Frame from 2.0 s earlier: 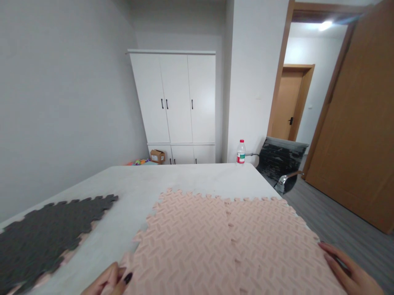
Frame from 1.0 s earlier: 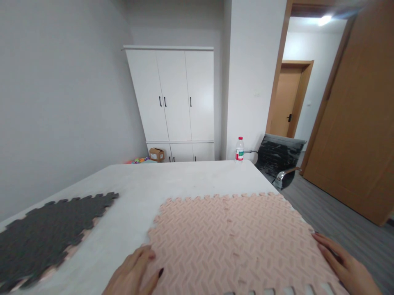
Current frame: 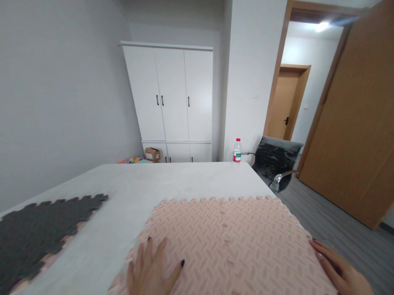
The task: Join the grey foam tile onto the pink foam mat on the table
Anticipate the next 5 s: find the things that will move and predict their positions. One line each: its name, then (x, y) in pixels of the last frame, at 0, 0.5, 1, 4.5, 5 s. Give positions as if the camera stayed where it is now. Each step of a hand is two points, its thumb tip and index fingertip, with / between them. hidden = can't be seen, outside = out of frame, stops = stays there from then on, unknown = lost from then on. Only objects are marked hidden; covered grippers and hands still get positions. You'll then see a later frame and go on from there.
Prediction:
left hand: (175, 261)/(165, 242) (229, 272)/(231, 244) (234, 270)/(232, 246) unknown
right hand: (318, 259)/(312, 246) (305, 241)/(300, 236) (209, 211)/(214, 199) (311, 247)/(308, 233) (313, 247)/(310, 234)

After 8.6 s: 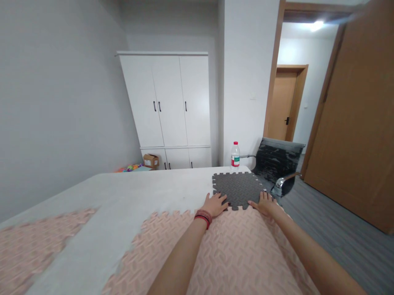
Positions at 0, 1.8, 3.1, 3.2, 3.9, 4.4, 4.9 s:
pink foam tile: (36, 244) hidden hidden (88, 187) (188, 194) stops
right hand: (249, 201)/(262, 193) (245, 207)/(254, 194) unknown

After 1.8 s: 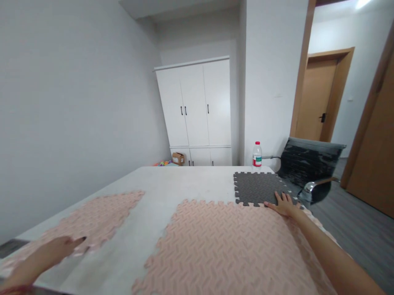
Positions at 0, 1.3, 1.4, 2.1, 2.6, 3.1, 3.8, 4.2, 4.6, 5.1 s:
pink foam tile: hidden hidden (147, 171) (213, 186) stops

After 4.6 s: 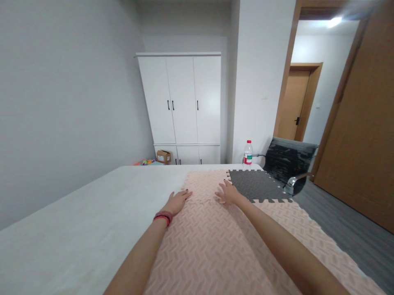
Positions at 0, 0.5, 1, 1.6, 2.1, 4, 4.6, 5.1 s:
left hand: (189, 200)/(192, 193) (191, 199)/(191, 194) (201, 199)/(194, 190) (202, 198)/(195, 190) (203, 194)/(196, 190) unknown
right hand: (216, 193)/(220, 184) (208, 195)/(211, 188) (213, 189)/(215, 185) (225, 191)/(227, 185) (279, 187)/(282, 185) (275, 187)/(279, 184) stops

